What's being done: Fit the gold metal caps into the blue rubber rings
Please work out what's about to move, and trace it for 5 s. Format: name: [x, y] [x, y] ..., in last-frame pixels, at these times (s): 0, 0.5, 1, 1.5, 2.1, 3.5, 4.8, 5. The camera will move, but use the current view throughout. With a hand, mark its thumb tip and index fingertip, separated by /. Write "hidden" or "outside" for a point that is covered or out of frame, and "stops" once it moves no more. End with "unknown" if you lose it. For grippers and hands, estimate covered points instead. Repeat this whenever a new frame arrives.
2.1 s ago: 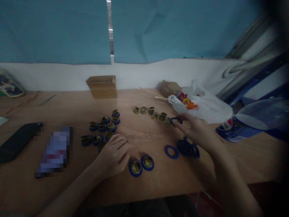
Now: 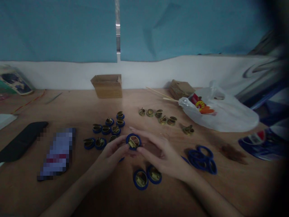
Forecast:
gold metal cap: [134, 142] [133, 145] [135, 146] [135, 149] [135, 148] [135, 146] [135, 151] [134, 152]
left hand: [131, 144]/[137, 137] [131, 146]/[139, 142] [133, 147]/[139, 144] [133, 144]/[140, 145] [131, 144]/[140, 144] [130, 143]/[136, 138] [133, 146]/[135, 147] [133, 146]/[134, 148]
right hand: [139, 149]/[131, 131] [140, 147]/[131, 136] [139, 147]/[133, 136] [140, 143]/[136, 137] [140, 141]/[138, 137] [140, 141]/[139, 138] [139, 144]/[140, 145] [139, 145]/[139, 147]

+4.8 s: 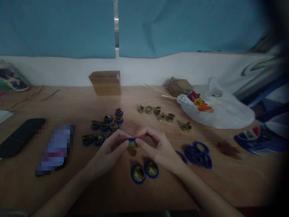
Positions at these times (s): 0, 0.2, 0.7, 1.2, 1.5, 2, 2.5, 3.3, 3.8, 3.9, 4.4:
left hand: [131, 141]/[132, 143] [130, 141]/[131, 143] [131, 145]/[130, 144] [130, 146]/[131, 144] [131, 147]/[131, 145] [132, 147]/[132, 145] [131, 145]/[134, 143] stops
right hand: [136, 139]/[137, 140] [136, 140]/[136, 142] [135, 145]/[135, 145] [135, 148]/[136, 148] [135, 147]/[136, 148] [135, 147]/[137, 148] [135, 147]/[137, 146] [135, 146]/[137, 146] [135, 145]/[137, 144] [135, 144]/[136, 143] [134, 146]/[137, 146]

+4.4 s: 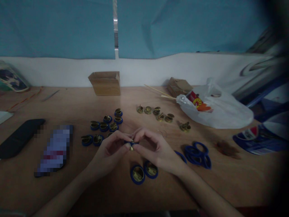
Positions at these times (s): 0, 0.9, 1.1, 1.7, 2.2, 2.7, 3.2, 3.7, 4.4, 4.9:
gold metal cap: [131, 146] [130, 144] [129, 143] [129, 143] [129, 142] [129, 140] stops
left hand: [130, 144]/[131, 145] [132, 149]/[130, 145] [132, 150]/[128, 144] [131, 149]/[127, 143] [131, 148]/[126, 143] [130, 147]/[125, 143] [130, 148]/[125, 143] [128, 145]/[124, 142] [127, 144]/[122, 143] [126, 142]/[121, 141]
right hand: [133, 147]/[136, 146] [132, 149]/[135, 147] [132, 149]/[134, 147] [132, 149]/[134, 147] [133, 148]/[134, 148] [133, 148]/[129, 145] [134, 149]/[132, 148] [132, 146]/[131, 149] [133, 145]/[132, 149] [133, 145]/[129, 149]

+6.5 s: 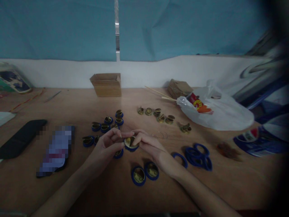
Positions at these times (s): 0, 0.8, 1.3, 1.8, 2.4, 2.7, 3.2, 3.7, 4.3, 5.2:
blue rubber ring: [131, 145] [131, 140] [128, 139] [129, 145] [128, 140] [129, 139] [129, 143] [132, 146] [128, 142] [132, 145]
gold metal cap: [131, 143] [131, 139] [127, 142] [128, 148] [128, 139] [129, 139] [130, 143] [133, 145] [129, 141] [131, 145]
left hand: [126, 143]/[120, 137] [127, 143]/[129, 132] [123, 137]/[125, 136] [127, 140]/[129, 143] [130, 147]/[128, 130] [131, 148]/[129, 132] [132, 150]/[130, 136] [134, 153]/[133, 139] [130, 147]/[129, 134] [133, 150]/[133, 137]
right hand: [137, 142]/[136, 151] [137, 136]/[133, 135] [136, 140]/[134, 136] [135, 149]/[130, 147] [136, 148]/[133, 142] [149, 130]/[147, 130] [155, 133]/[156, 131] [150, 137]/[152, 141] [151, 126]/[153, 133] [136, 141]/[138, 145]

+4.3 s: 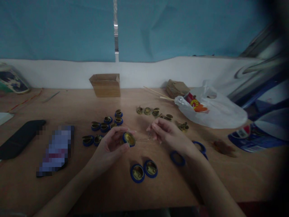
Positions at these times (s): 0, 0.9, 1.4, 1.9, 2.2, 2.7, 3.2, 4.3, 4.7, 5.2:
blue rubber ring: [129, 140] [132, 143] [131, 149] [130, 142] [129, 140] [128, 138] [125, 140] [127, 142] [129, 142] [126, 140]
gold metal cap: [130, 139] [131, 143] [131, 147] [131, 142] [129, 140] [128, 138] [125, 139] [127, 141] [129, 142] [127, 139]
small wire spring clip: [150, 134] hidden hidden hidden hidden hidden [142, 137] [141, 136] hidden hidden
left hand: [130, 144]/[129, 132] [133, 147]/[133, 135] [129, 138]/[130, 141] [131, 142]/[132, 133] [133, 149]/[131, 130] [131, 147]/[129, 131] [118, 135]/[132, 135] [121, 139]/[133, 136] [127, 143]/[135, 136] [128, 143]/[127, 137]
right hand: [150, 124]/[153, 131] [136, 138]/[138, 143] [134, 145]/[133, 149] [136, 139]/[132, 142] [137, 141]/[131, 140] [136, 140]/[133, 141] [143, 130]/[142, 137] [145, 123]/[145, 130] [134, 136]/[139, 141] [140, 128]/[144, 138]

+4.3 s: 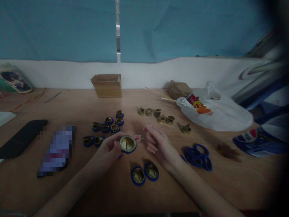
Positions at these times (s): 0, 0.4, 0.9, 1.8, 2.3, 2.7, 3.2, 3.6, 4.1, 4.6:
blue rubber ring: [128, 144] [130, 145] [127, 142] [130, 148] [130, 152] [130, 155] [133, 151] stops
gold metal cap: [128, 143] [130, 145] [128, 142] [129, 148] [128, 152] [132, 154] [134, 150] stops
small wire spring clip: [142, 139] hidden hidden [136, 147] hidden hidden hidden hidden hidden hidden
left hand: [122, 141]/[134, 138] [127, 146]/[136, 138] [129, 145]/[128, 139] [137, 157]/[132, 139] [130, 154]/[134, 141] [128, 155]/[133, 145] [138, 157]/[139, 144] [135, 154]/[142, 148] stops
right hand: [146, 125]/[146, 132] [135, 138]/[140, 143] [141, 130]/[145, 140] [136, 143]/[140, 148] [132, 152]/[139, 154] [129, 159]/[140, 159] [133, 142]/[137, 150] [131, 142]/[138, 152] [131, 144]/[137, 153] [133, 143]/[137, 154]

